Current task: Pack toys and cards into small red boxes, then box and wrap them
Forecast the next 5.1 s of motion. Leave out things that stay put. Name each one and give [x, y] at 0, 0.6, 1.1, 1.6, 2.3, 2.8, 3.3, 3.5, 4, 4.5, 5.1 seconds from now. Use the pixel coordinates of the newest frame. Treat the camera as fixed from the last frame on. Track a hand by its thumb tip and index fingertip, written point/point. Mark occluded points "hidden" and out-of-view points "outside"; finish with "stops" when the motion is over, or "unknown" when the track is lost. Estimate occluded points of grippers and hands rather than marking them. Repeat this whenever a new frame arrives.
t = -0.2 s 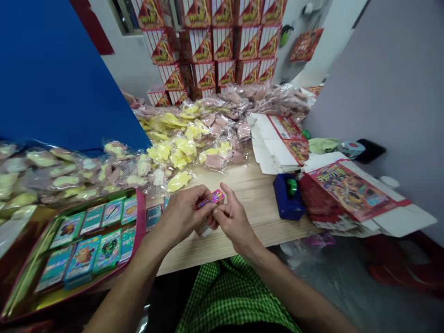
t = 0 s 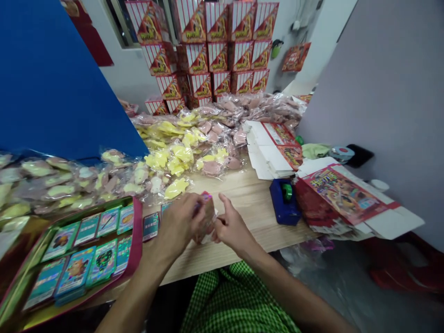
small red printed box: [205, 216] [217, 230] [208, 215] [205, 218] [216, 236] [216, 236] [216, 236] [216, 236] [216, 236] [221, 231] [188, 216]
pink toy in clear bag: hidden [239, 159] [228, 205] [220, 204] hidden hidden hidden hidden hidden hidden hidden
teal trading card: [164, 209] [164, 209] [164, 209] [164, 209] [163, 213] [163, 215] [166, 208] [168, 205] [174, 194] [240, 179] hidden
teal trading card: hidden hidden hidden hidden hidden hidden hidden hidden [150, 201] [233, 184] hidden
left hand: [201, 206]/[199, 206] [217, 251]/[217, 226] [211, 234]/[203, 207] [211, 237]/[201, 203] [165, 217]/[168, 214] [120, 235]/[131, 226] [117, 229]/[133, 219] [121, 226]/[131, 225] [138, 207]/[138, 213] [225, 208]/[219, 207] [190, 209]/[186, 214]
right hand: [214, 220]/[217, 196] [229, 172]/[230, 165] [243, 209]/[224, 204] [246, 204]/[232, 189] [198, 214]/[190, 214] [177, 221]/[173, 220] [177, 213]/[163, 212] [175, 211]/[157, 203] [187, 189]/[183, 188] [248, 176]/[241, 169] [209, 198]/[194, 202]

